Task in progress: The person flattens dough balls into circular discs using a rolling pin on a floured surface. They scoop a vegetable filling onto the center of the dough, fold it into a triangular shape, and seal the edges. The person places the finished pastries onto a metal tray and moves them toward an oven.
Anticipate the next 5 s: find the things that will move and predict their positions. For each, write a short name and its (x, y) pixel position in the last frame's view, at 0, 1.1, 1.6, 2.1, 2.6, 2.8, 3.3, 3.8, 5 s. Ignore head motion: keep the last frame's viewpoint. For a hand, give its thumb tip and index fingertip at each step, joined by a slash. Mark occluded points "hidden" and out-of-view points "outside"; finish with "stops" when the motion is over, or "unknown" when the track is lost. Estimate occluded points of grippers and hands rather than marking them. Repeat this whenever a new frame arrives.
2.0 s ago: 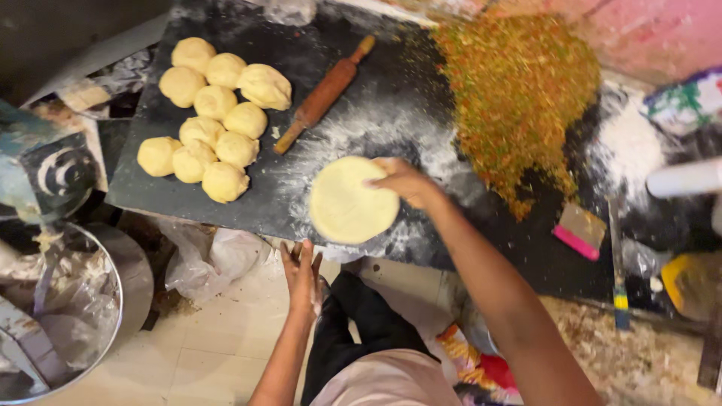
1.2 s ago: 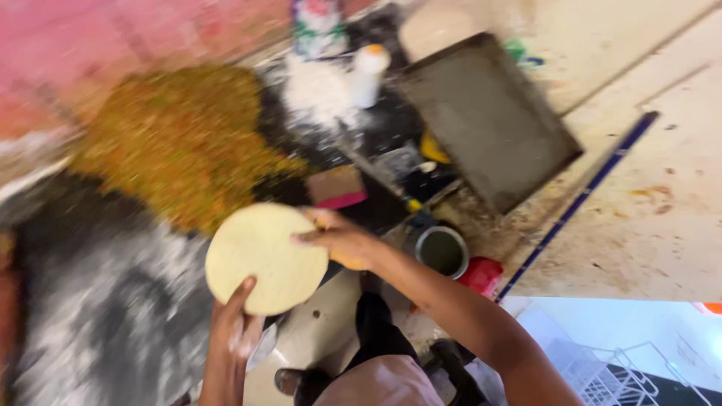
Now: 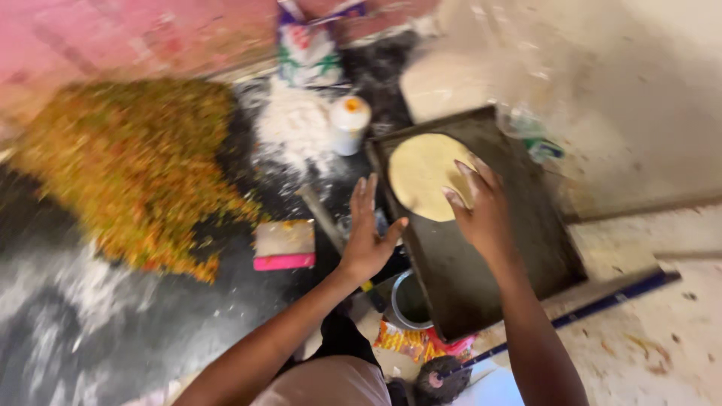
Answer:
piece of yellow dough: hidden outside outside (90, 303) (49, 331) (104, 323) (108, 315) (123, 317) (25, 302)
wooden rolling pin: hidden outside (8, 288) (15, 287) (17, 281) (27, 284) (58, 280) (85, 307) outside
left hand: (404, 223)/(370, 178) (69, 297)/(44, 283) (69, 304)/(48, 290) (60, 308)/(33, 296) (59, 304)/(31, 290) (62, 303)/(38, 290) (92, 296)/(76, 285) (103, 290)/(96, 274) (48, 368)/(34, 379)
right hand: (447, 191)/(458, 162) outside outside (90, 315)/(77, 290) (43, 302)/(45, 250) (91, 302)/(102, 264) (113, 307)/(117, 288) (162, 252)/(163, 245) (114, 300)/(98, 300)

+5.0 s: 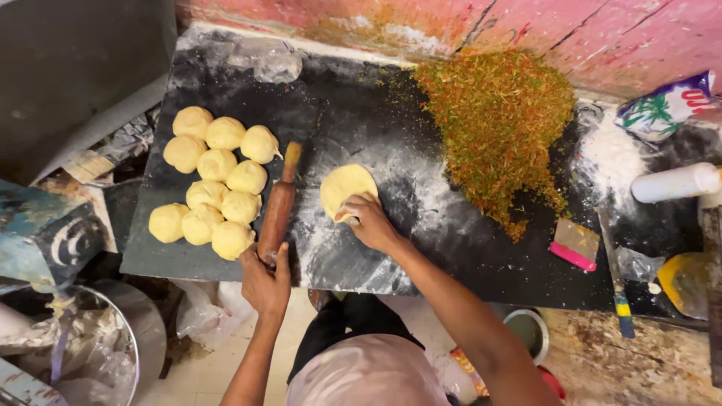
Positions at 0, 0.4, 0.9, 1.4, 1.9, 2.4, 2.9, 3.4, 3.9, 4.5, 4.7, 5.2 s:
piece of yellow dough: (349, 192) (339, 212) (339, 212) (339, 212) (347, 205) (352, 224) (346, 210) (346, 210) (381, 231) (324, 202) stops
wooden rolling pin: (275, 219) (279, 225) (338, 208) (311, 223) (283, 210) (288, 226) (335, 205) (324, 229) (313, 221) (347, 223) (331, 194) (332, 251)
left hand: (286, 246)/(259, 246) (285, 251)/(260, 246) (322, 192)/(299, 179) (301, 244)/(276, 228) (280, 230)/(251, 225) (288, 245)/(261, 240) (315, 175)/(293, 168) (311, 249)/(289, 230) (312, 245)/(282, 241) (326, 239)/(304, 222) (304, 181)/(285, 178) (317, 267)/(290, 249)
right hand: (351, 213)/(342, 206) (378, 208)/(381, 196) (373, 174)/(374, 171) (377, 198)/(392, 182) (374, 204)/(384, 185) (358, 256)/(359, 238) (370, 171)/(368, 160) (396, 188)/(401, 179) (393, 206)/(400, 192) (381, 191)/(377, 187) (358, 154)/(359, 153) (371, 233)/(371, 231)

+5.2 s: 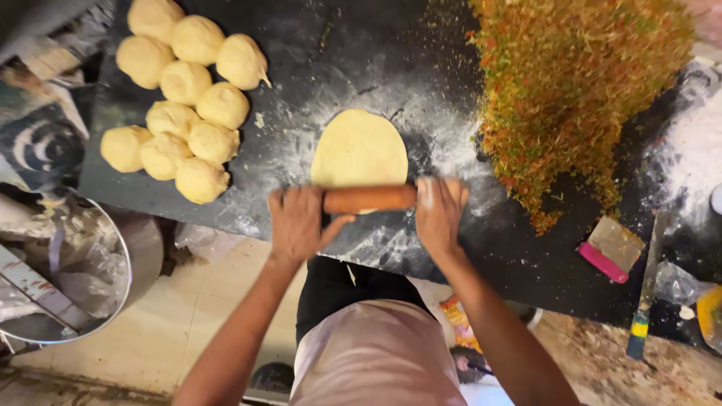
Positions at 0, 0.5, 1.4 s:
wooden rolling pin: (369, 198) (364, 148) (362, 122)
left hand: (349, 215)/(318, 191) (327, 129)/(307, 126) (322, 100)/(302, 104)
right hand: (420, 182)/(419, 178) (411, 97)/(418, 93) (408, 90)/(415, 82)

